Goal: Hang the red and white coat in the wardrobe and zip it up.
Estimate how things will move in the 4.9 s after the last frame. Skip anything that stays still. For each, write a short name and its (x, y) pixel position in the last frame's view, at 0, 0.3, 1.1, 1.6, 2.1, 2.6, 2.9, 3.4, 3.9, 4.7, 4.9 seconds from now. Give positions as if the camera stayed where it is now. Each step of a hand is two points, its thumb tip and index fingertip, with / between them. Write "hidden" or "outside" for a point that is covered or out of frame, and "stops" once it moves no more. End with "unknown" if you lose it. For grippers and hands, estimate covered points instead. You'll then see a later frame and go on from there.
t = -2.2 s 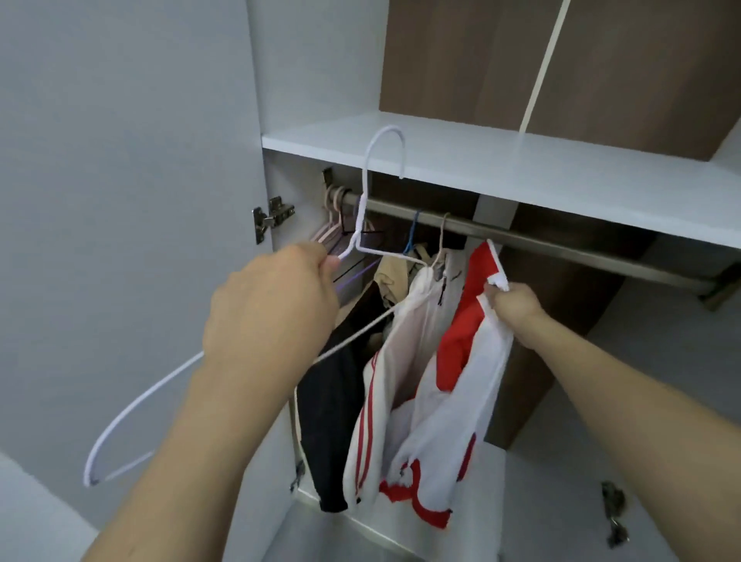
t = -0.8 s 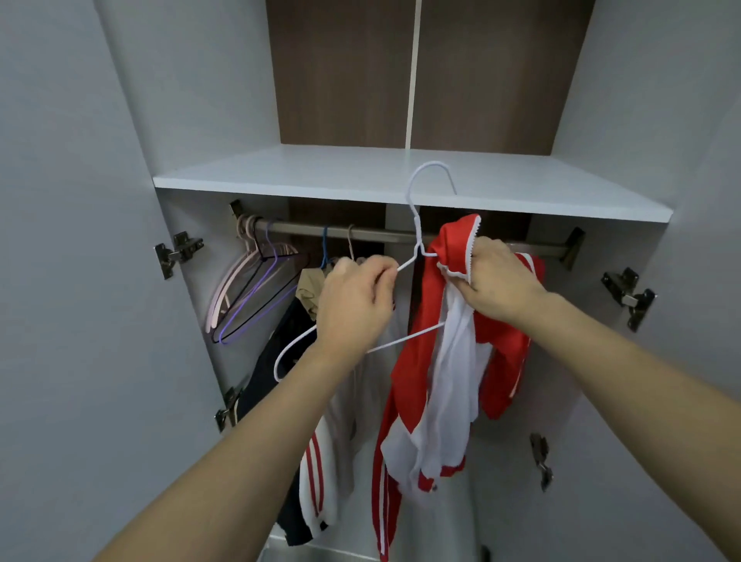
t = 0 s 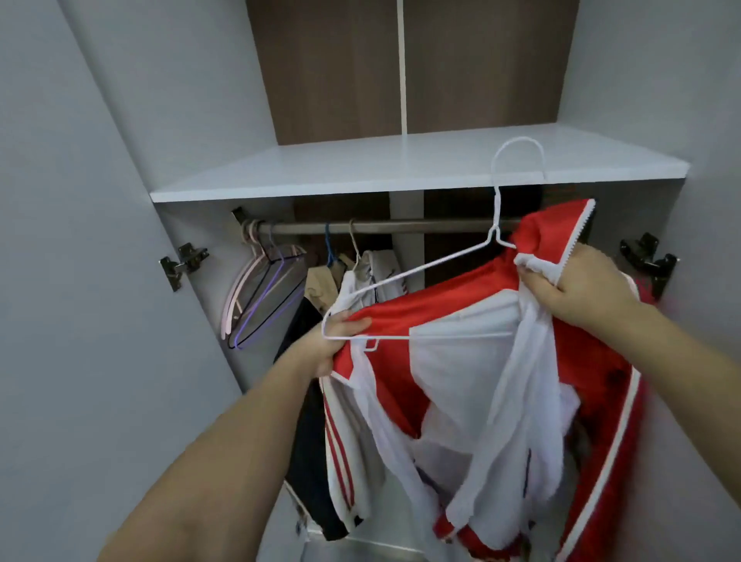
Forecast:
red and white jacket: (498, 394) (445, 401) (408, 395) (375, 365) (376, 361) (360, 356) (355, 359) (353, 373) (353, 375) (380, 422) (380, 423)
white hanger: (475, 261) (445, 288) (391, 277) (372, 255) (377, 265) hidden hidden hidden hidden hidden hidden
left hand: (374, 326)/(379, 325) (345, 281)/(339, 292) (372, 292)/(365, 301) (362, 264)/(361, 273) (374, 289)/(363, 272) (378, 412)/(374, 399) (392, 439)/(394, 446) (407, 442)/(407, 441) (392, 442)/(387, 438) (410, 474)/(410, 473) (407, 466)/(407, 469)
right hand: (524, 261)/(518, 260) (491, 294)/(505, 302) (432, 291)/(431, 281) (404, 302)/(405, 298) (404, 328)/(406, 334) (399, 358)/(400, 354) (400, 391)/(407, 387) (417, 429)/(410, 432) (405, 440)/(402, 443) (421, 483)/(421, 481) (420, 472)/(420, 472)

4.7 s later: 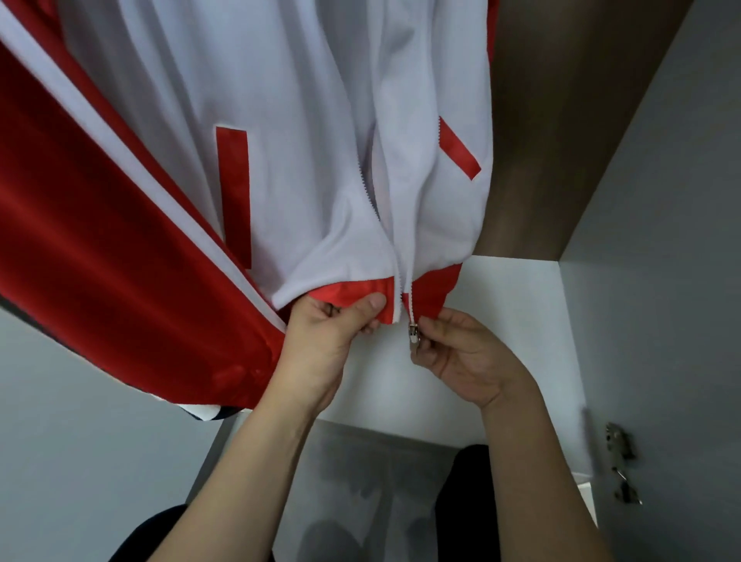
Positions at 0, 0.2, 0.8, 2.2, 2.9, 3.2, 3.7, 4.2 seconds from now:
red and white jacket: (289, 151) (282, 144) (279, 143) (282, 140) (282, 127) (277, 116) (274, 97) (263, 67)
left hand: (381, 300)/(380, 297) (371, 276)/(369, 284) (373, 269)/(370, 293) (379, 247)/(347, 287) (389, 250)/(358, 280) (395, 271)/(379, 280) (388, 267)/(372, 268) (382, 230)/(375, 235)
right hand: (409, 322)/(410, 319) (409, 298)/(407, 296) (411, 285)/(398, 282) (397, 253)/(396, 265) (398, 244)/(415, 269) (399, 237)/(431, 269) (399, 242)/(420, 273) (394, 248)/(408, 271)

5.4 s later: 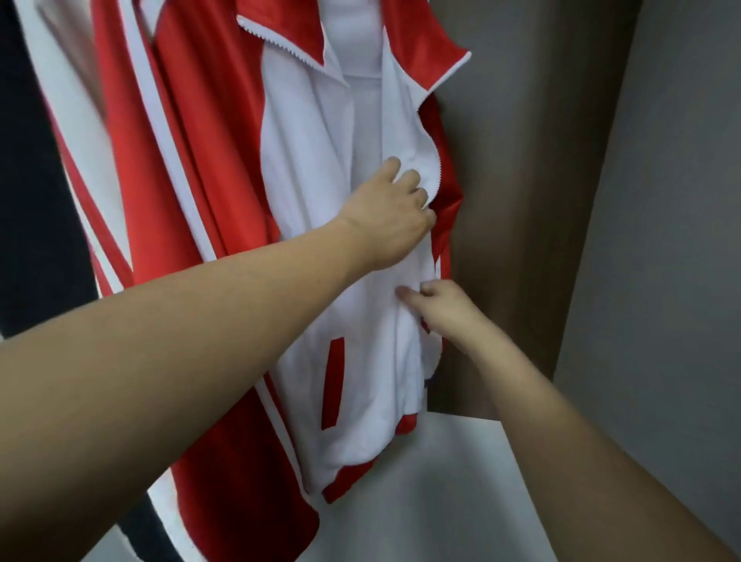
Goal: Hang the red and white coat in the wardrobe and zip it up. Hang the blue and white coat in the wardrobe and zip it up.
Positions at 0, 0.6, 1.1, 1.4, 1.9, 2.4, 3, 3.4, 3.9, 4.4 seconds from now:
red and white jacket: (313, 209) (340, 235) (343, 217) (356, 220) (374, 290) (355, 274) (367, 246) stops
left hand: (412, 216)/(411, 210) (397, 29)/(386, 10) outside outside outside outside unknown
right hand: (396, 291)/(411, 308) (385, 221)/(392, 230) (374, 145)/(383, 166) (369, 106)/(380, 108) outside unknown

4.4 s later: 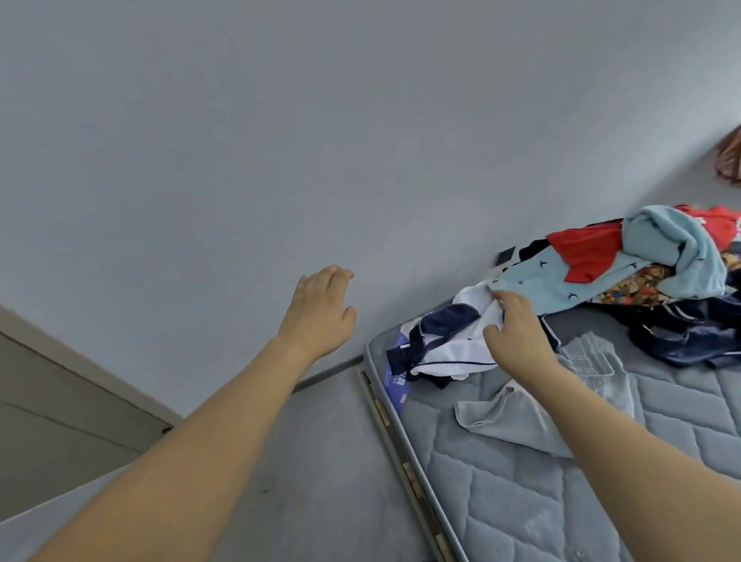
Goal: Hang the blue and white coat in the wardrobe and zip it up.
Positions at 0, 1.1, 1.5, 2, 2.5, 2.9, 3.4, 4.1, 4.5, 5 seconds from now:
navy and white jacket: (452, 338) (443, 349) (448, 352) (326, 342) outside hidden hidden hidden hidden hidden
left hand: (350, 303)/(348, 271) (417, 340)/(407, 326) (421, 358)/(416, 355) (258, 333)/(247, 349) outside unknown
right hand: (497, 330)/(496, 296) (449, 348)/(449, 349) (467, 341)/(465, 340) (364, 266)/(357, 275) outside unknown

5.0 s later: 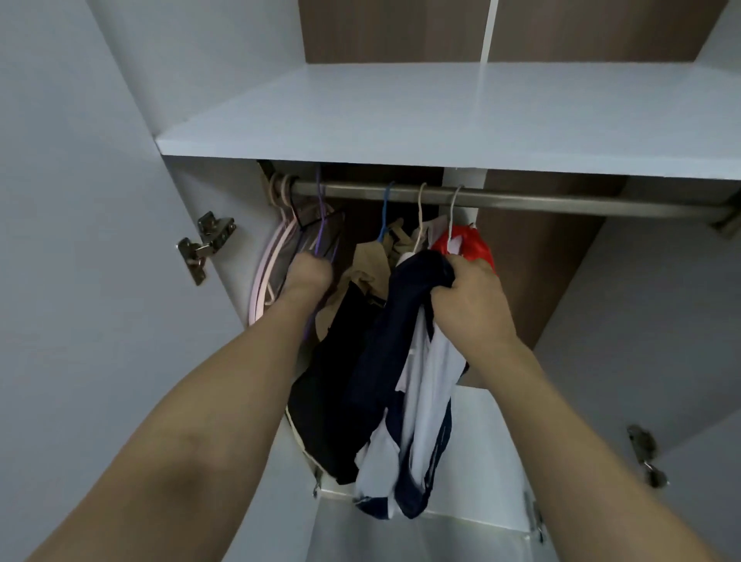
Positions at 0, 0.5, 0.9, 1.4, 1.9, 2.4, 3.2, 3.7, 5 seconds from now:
navy and white jacket: (411, 377) (436, 428) (438, 479) outside outside outside outside outside (518, 360)
purple hanger: (318, 246) (303, 353) outside (452, 520) (521, 357) (605, 392) (528, 422) (553, 415) (528, 228)
left hand: (317, 262)/(315, 266) (262, 430)/(263, 449) outside outside outside/(457, 534) (410, 522)/(412, 519) (314, 445)/(319, 474) (472, 435)/(470, 441) (511, 255)/(508, 253)
right hand: (445, 286)/(433, 267) (427, 318)/(424, 310) (421, 346)/(417, 335) (493, 434)/(443, 401) (670, 307)/(687, 367) outside (612, 394)/(611, 391) (614, 388)/(611, 400) (561, 250)/(557, 238)

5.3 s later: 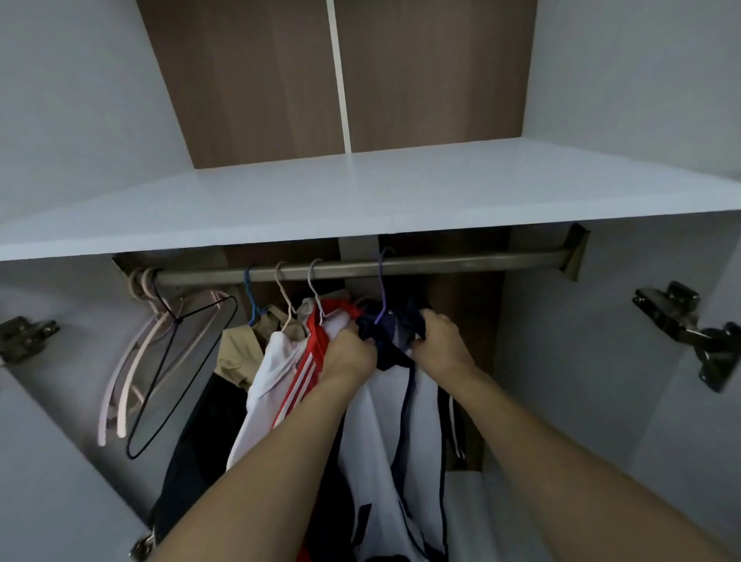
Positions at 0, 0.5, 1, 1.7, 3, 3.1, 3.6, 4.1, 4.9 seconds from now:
navy and white jacket: (391, 446) (391, 449) (369, 421) (364, 437) (372, 495) (371, 494) (371, 495) (371, 499) (374, 493)
purple hanger: (382, 311) (391, 328) hidden hidden hidden hidden hidden hidden hidden
left hand: (368, 342)/(367, 335) (386, 393)/(376, 358) (406, 517)/(406, 498) outside/(393, 561) (403, 555)/(404, 551) (403, 555)/(404, 552) (408, 554)/(405, 557) (407, 555)/outside outside
right hand: (418, 339)/(412, 324) (424, 387)/(430, 398) (417, 444)/(418, 441) (429, 495)/(425, 495) outside outside (420, 561)/(424, 560) (417, 559)/outside (419, 553)/(431, 559)

